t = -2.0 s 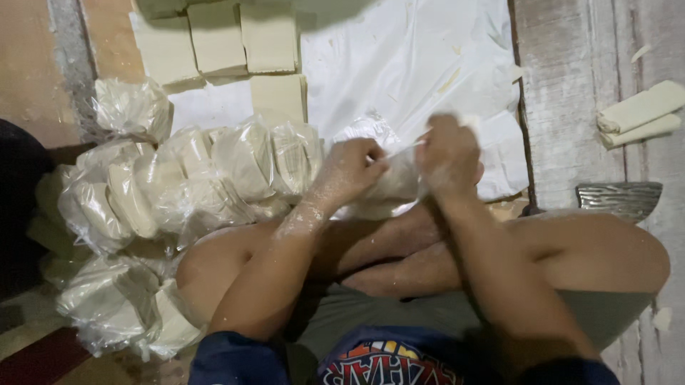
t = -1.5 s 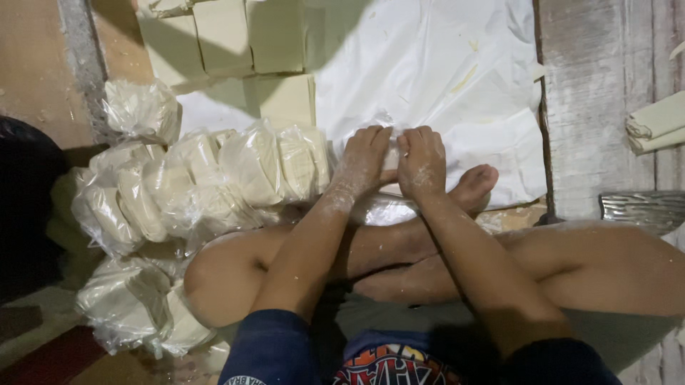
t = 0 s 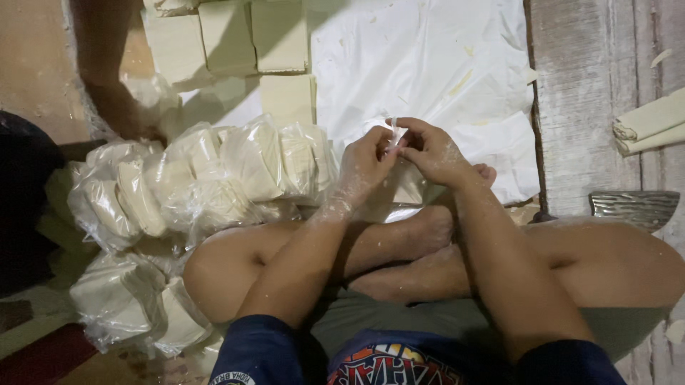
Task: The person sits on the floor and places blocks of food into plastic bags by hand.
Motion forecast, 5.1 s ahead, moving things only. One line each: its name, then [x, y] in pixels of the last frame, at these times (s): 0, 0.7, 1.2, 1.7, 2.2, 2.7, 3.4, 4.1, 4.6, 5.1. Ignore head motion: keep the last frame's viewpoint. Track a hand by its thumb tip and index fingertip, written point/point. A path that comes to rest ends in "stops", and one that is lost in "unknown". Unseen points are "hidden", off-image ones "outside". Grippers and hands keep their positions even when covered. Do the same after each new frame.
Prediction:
clear plastic bag filled with dough sheets: [400, 180] [398, 178] [396, 178] [317, 161] [143, 204] [130, 226] [130, 226] hidden hidden hidden
clear plastic bag: hidden hidden hidden hidden [390, 164] [389, 192] [464, 189] [406, 207] [449, 228] [452, 228]
left hand: [397, 152]/[393, 138] [396, 154]/[389, 151] [403, 185]/[388, 151] [300, 180]/[282, 129] [138, 189]/[95, 187] [361, 245]/[344, 164] [418, 217]/[426, 207] [364, 193]/[295, 160] [439, 231]/[436, 230] [432, 222]/[438, 215]
right hand: [399, 154]/[393, 123] [410, 150]/[413, 146] [400, 175]/[417, 153] [398, 163]/[405, 147] [391, 182]/[398, 179] [413, 178]/[415, 175] [478, 193]/[495, 165] [469, 190]/[463, 231] [439, 206]/[436, 226] [469, 223]/[491, 161]

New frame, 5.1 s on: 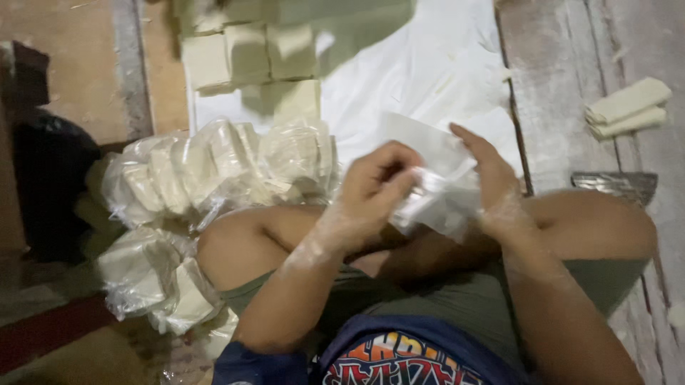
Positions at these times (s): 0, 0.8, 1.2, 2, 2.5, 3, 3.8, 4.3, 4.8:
stack of pale square dough sheets: [295, 101] [297, 103] [302, 98] [441, 139] [432, 185] [404, 172] [390, 134] [383, 172] [372, 167]
clear plastic bag: [430, 182] [460, 161] [445, 152] [470, 168] [451, 172] [423, 146] [380, 149] [379, 173] [369, 169]
left hand: [407, 163]/[412, 158] [300, 105]/[278, 87] [313, 103]/[291, 99] [452, 164]/[418, 121] [413, 207]/[448, 163] [411, 166]/[382, 92] [384, 138]/[350, 123] [338, 157]/[345, 152] [351, 149]/[361, 135]
right hand: [450, 186]/[465, 131] [494, 139]/[484, 139] [472, 138]/[469, 121] [479, 134]/[476, 157] [467, 150]/[461, 172] [449, 180]/[455, 194] [378, 214]/[382, 222] [408, 172]/[405, 186] [388, 184]/[394, 187]

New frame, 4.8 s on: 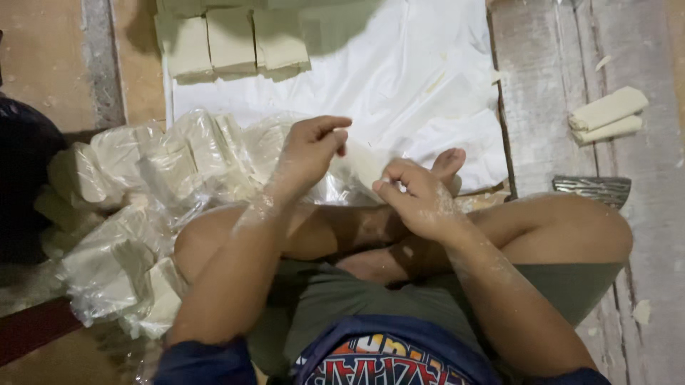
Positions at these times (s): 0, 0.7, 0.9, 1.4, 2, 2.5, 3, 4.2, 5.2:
stack of pale square dough sheets: [363, 165] [382, 176] [376, 173] [390, 142] [377, 147] [385, 147] [384, 145] [387, 145] [159, 157]
clear plastic bag: [360, 167] [382, 174] [376, 171] [390, 142] [377, 147] [385, 145] [384, 142] [387, 143] [156, 155]
left hand: [342, 146]/[353, 131] [377, 159]/[375, 156] [382, 139]/[385, 149] [378, 139]/[372, 122] [384, 147]/[374, 117] [374, 122]/[362, 113] [358, 117]/[362, 120] [379, 138]/[370, 121] [156, 159]/[119, 161]
right hand: [379, 182]/[384, 186] [386, 150]/[390, 130] [385, 146]/[386, 130] [427, 102]/[422, 94] [375, 112]/[387, 121] [413, 107]/[415, 112] [401, 120]/[405, 117] [398, 119]/[407, 116] [359, 174]/[362, 169]

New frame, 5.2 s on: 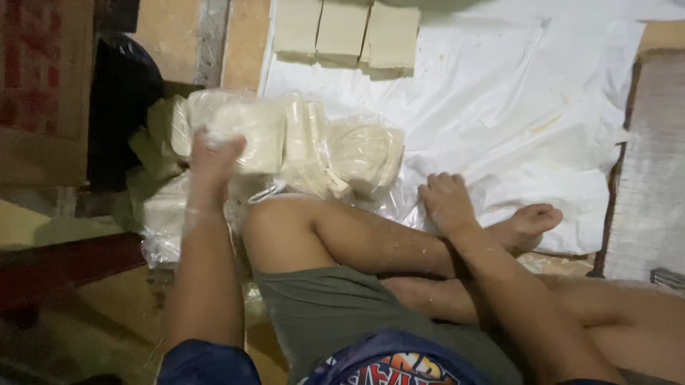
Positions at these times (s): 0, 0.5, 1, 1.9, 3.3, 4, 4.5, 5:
stack of pale square dough sheets: [392, 37] [392, 37] [392, 37] [392, 37] [392, 37] [385, 48] [406, 15] [454, 98]
clear plastic bag: [415, 201] [450, 194] [534, 270] [526, 327] [520, 215] [526, 192] [541, 181] [541, 198]
left hand: [245, 139]/[211, 131] [414, 212]/[387, 141] [527, 284]/[527, 253] [499, 272]/[496, 272] [484, 169]/[483, 171] [392, 53]/[366, 78] [411, 33]/[391, 24] [424, 95]/[433, 75]
right hand: [423, 196]/[427, 193] [471, 192]/[482, 195] [523, 261]/[520, 270] [624, 334]/[618, 280] [568, 250]/[594, 267] [538, 207]/[546, 220] [578, 206]/[572, 195] [565, 187]/[569, 198]

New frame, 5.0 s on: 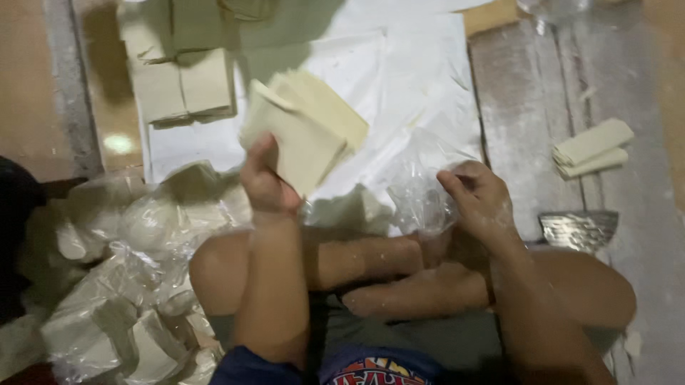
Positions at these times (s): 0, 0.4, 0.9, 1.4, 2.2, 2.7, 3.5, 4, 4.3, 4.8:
stack of pale square dough sheets: [304, 128] [435, 205] [393, 167] [395, 165] [377, 194] [392, 211] [392, 197] [390, 191] stops
clear plastic bag: [424, 187] [459, 233] [398, 175] [386, 180] [375, 197] [392, 206] [392, 195] [390, 189] stops
left hand: [275, 135]/[280, 113] [428, 213]/[410, 183] [383, 158]/[360, 140] [363, 162]/[359, 146] [362, 167]/[378, 155] [390, 196]/[392, 187] [397, 180]/[395, 178] [392, 209]/[397, 157] [403, 191]/[388, 164] [347, 164]/[346, 165]
right hand: [437, 173]/[448, 179] [481, 184]/[472, 200] [432, 205]/[434, 212] [406, 205]/[405, 219] [392, 208]/[401, 217] [396, 188]/[395, 164] [415, 167]/[411, 171] [406, 167]/[401, 161] [398, 160]/[403, 168] [420, 162]/[429, 161]

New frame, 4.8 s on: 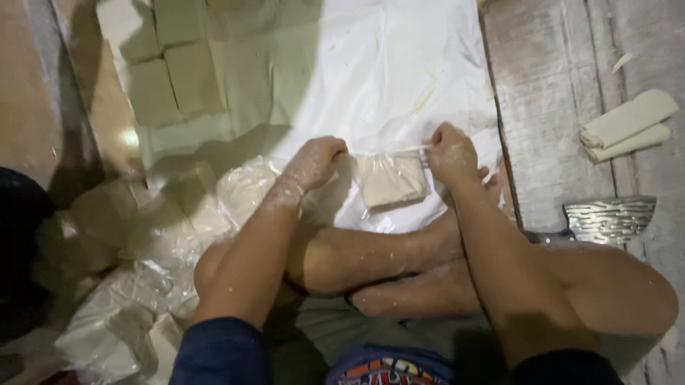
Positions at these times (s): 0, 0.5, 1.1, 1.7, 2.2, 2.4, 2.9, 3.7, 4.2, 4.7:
stack of pale square dough sheets: [392, 179] [397, 187] [390, 184] [396, 187] [124, 127] [122, 153] [143, 167] stops
clear plastic bag: [392, 175] [394, 182] [389, 180] [395, 185] [124, 127] [122, 153] [143, 167] stops
clear plastic bag: hidden hidden hidden hidden hidden hidden [372, 147] [452, 279] [423, 261] [432, 309]
left hand: [346, 153]/[345, 155] [391, 163]/[394, 149] [390, 150]/[390, 158] [396, 182]/[379, 152] [136, 128]/[121, 132] [129, 164]/[127, 181] [336, 206]/[311, 137] [412, 246]/[420, 244] [401, 290]/[408, 278] [417, 289]/[421, 230]
right hand: [425, 144]/[435, 143] [394, 156]/[383, 130] [396, 157]/[391, 142] [397, 174]/[414, 153] [363, 217]/[351, 191] [365, 209]/[366, 200] [395, 175]/[413, 171] [463, 250]/[479, 217] [429, 303]/[422, 275] [450, 291]/[461, 266]

